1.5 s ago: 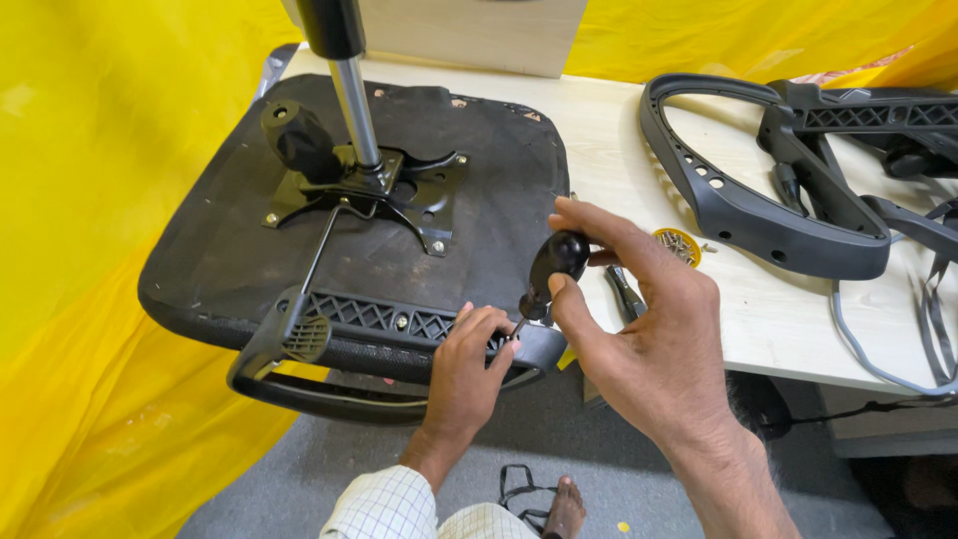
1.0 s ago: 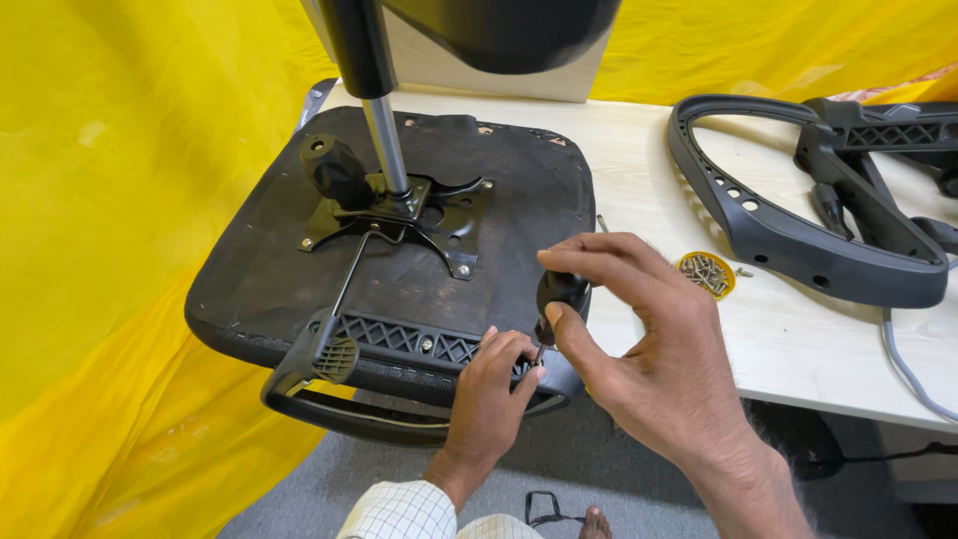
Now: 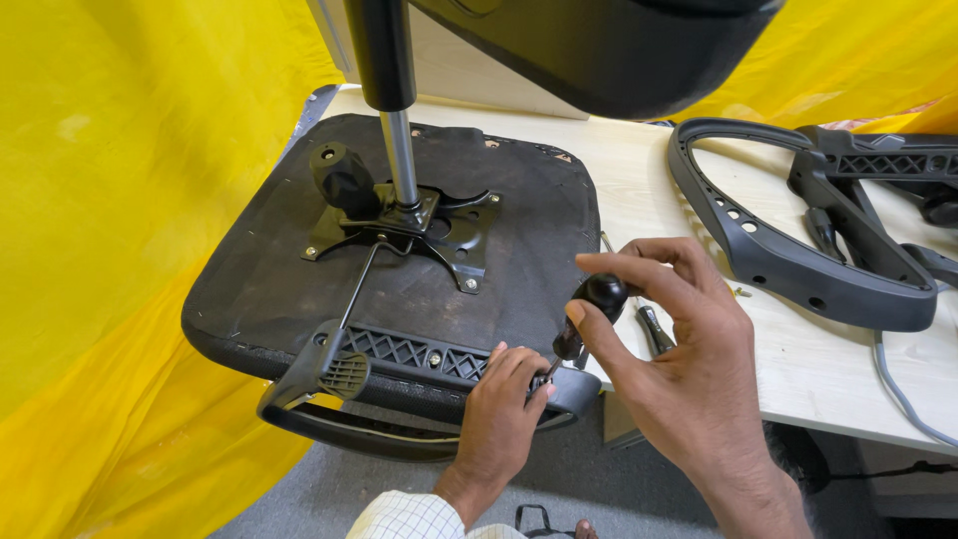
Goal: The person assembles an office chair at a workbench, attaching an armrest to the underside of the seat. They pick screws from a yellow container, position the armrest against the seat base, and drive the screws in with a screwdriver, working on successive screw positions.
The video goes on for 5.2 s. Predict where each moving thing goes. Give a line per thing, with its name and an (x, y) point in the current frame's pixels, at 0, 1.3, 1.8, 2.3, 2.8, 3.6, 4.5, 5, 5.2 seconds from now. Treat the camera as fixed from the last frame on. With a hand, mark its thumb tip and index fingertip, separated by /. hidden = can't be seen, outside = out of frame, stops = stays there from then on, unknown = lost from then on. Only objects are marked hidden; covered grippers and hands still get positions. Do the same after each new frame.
black-handled screwdriver: (585, 317) (582, 328) (571, 326) (580, 323) (585, 335) (580, 339) (579, 333) stops
right hand: (574, 324)/(583, 281) (561, 329)/(585, 285) (550, 345)/(570, 296) (554, 332)/(588, 289) (562, 339)/(584, 295) (584, 345)/(589, 286) (584, 340)/(586, 281) (570, 340)/(577, 282) (563, 335)/(578, 281)

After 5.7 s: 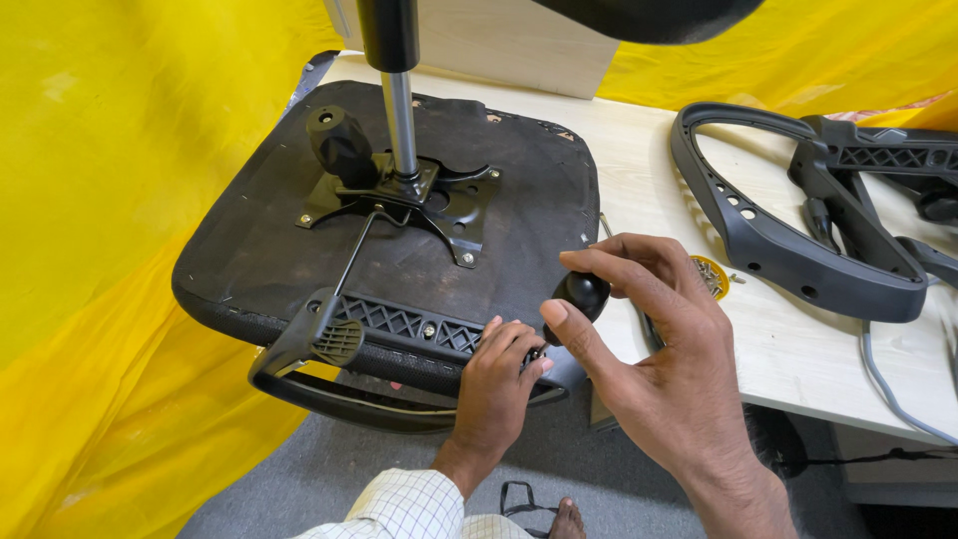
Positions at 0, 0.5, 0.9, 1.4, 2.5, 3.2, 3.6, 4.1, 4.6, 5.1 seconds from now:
right hand: (555, 317)/(568, 266) (557, 317)/(568, 261) (560, 317)/(579, 255) (570, 307)/(581, 246) (584, 285)/(593, 237) (580, 311)/(574, 250) (547, 315)/(567, 236) (549, 306)/(576, 246) (566, 308)/(574, 243) (558, 309)/(576, 240)

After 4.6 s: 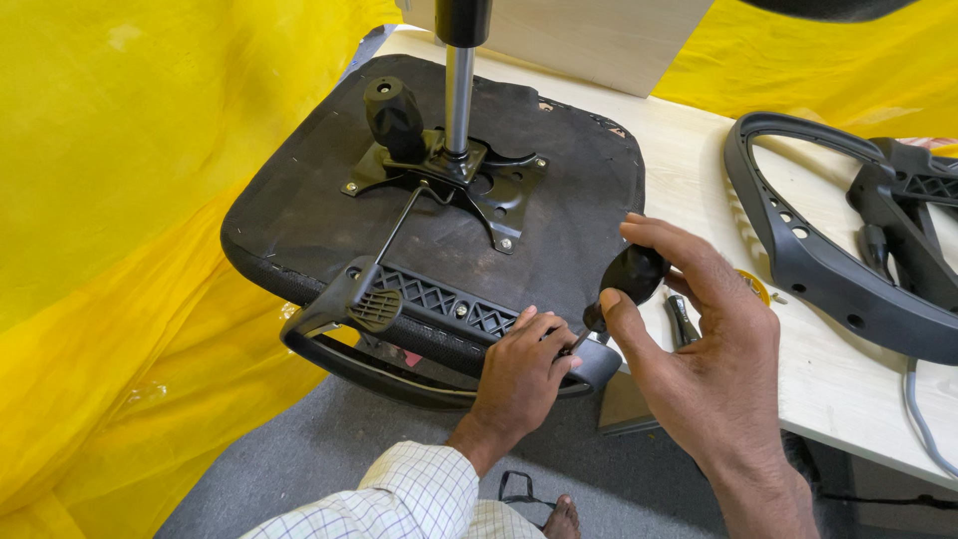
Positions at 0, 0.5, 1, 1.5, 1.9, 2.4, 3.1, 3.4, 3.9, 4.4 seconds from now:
black-handled screwdriver: (615, 292) (612, 294) (612, 291) (623, 305) (641, 321) (653, 322) (644, 308) (723, 295) (663, 364) (657, 377)
small silver screw: hidden hidden hidden hidden hidden hidden hidden hidden (564, 337) (592, 339)
left hand: (583, 360)/(574, 345) (583, 351)/(571, 330) (587, 353)/(569, 329) (586, 352)/(571, 334) (593, 357)/(570, 345) (587, 365)/(566, 343) (577, 347)/(564, 338) (576, 344)/(569, 327) (584, 342)/(566, 333) (597, 320)/(586, 337)
right hand: (610, 301)/(628, 236) (603, 301)/(631, 232) (599, 306)/(624, 228) (625, 316)/(632, 236) (601, 295)/(660, 219) (621, 300)/(681, 228) (629, 323)/(666, 244) (710, 286)/(760, 226) (620, 334)/(624, 318) (600, 351)/(606, 336)

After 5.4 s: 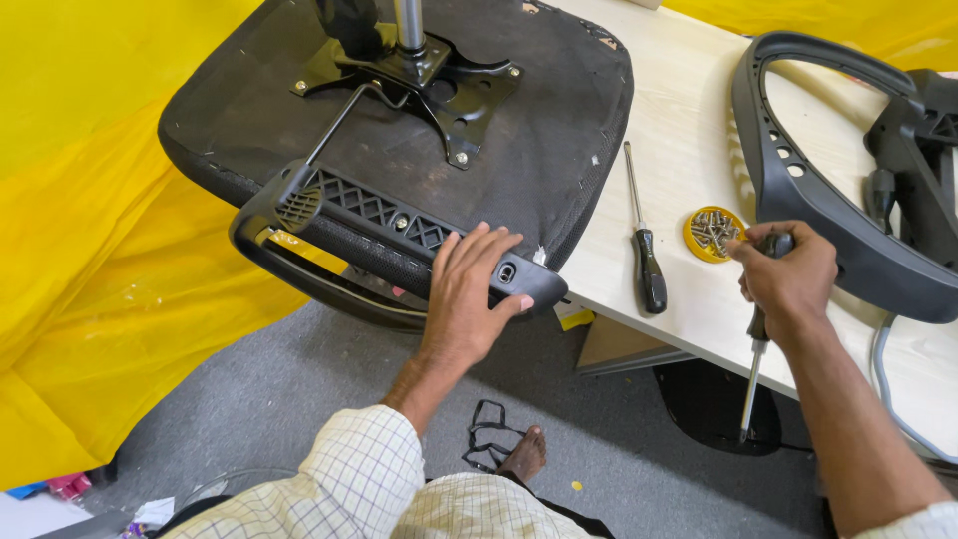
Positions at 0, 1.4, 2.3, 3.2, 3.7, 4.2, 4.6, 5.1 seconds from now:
black-handled screwdriver: (760, 322) (389, 158) (376, 148) (353, 147) (348, 151) (307, 143) (329, 145) (305, 157)
left hand: (531, 303)/(517, 235) (414, 235)/(408, 211) (417, 233)/(410, 219) (408, 227)/(413, 197) (405, 219)/(398, 210) (400, 234)/(390, 199) (399, 234)/(391, 216) (400, 239)/(396, 228)
right hand: (733, 247)/(751, 239) (364, 116)/(406, 99) (339, 117)/(385, 81) (338, 133)/(349, 76) (333, 118)/(332, 36) (300, 133)/(292, 66) (339, 130)/(344, 80) (303, 156)/(308, 93)

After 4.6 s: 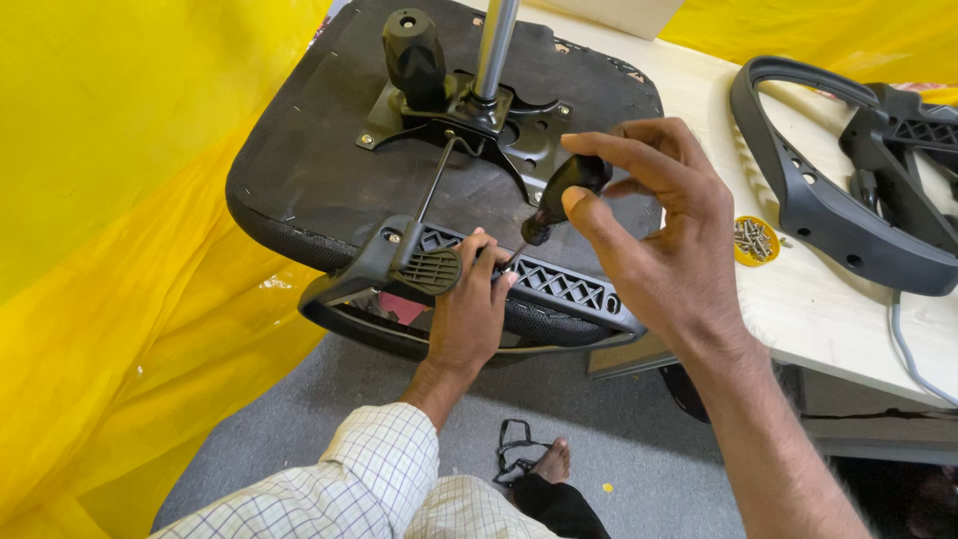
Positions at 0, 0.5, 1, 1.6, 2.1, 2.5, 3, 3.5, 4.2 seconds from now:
black-handled screwdriver: (551, 208) (545, 223) (531, 223) (542, 197) (537, 205) (547, 216) stops
left hand: (515, 274)/(505, 258) (515, 279)/(507, 269) (522, 272)/(515, 253) (516, 278)/(512, 260) (519, 282)/(509, 267) (516, 280)/(506, 263) (520, 277)/(509, 260) (519, 295)/(507, 261) (517, 305)/(519, 268)
right hand: (567, 195)/(567, 149) (546, 222)/(544, 165) (531, 248)/(526, 173) (531, 204)/(549, 133) (547, 217)/(545, 149) (554, 224)/(570, 144) (551, 220)/(551, 154) (572, 207)/(554, 159) (580, 219)/(583, 163)

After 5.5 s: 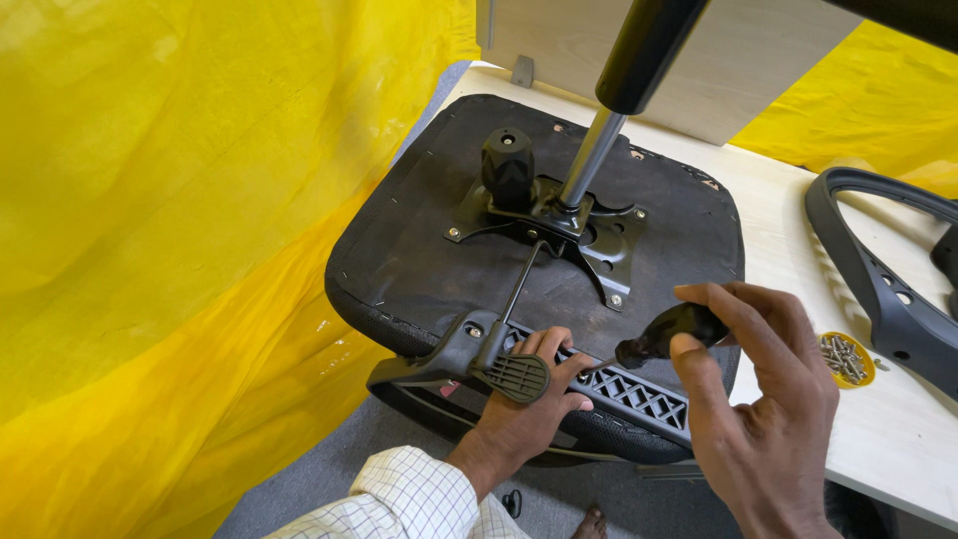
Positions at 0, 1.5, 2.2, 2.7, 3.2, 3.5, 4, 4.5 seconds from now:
right hand: (676, 339)/(685, 298) (666, 336)/(704, 273) (690, 339)/(711, 284) (683, 346)/(712, 284) (711, 362)/(752, 295) (702, 355)/(739, 309) (696, 348)/(727, 296) (699, 345)/(733, 291)

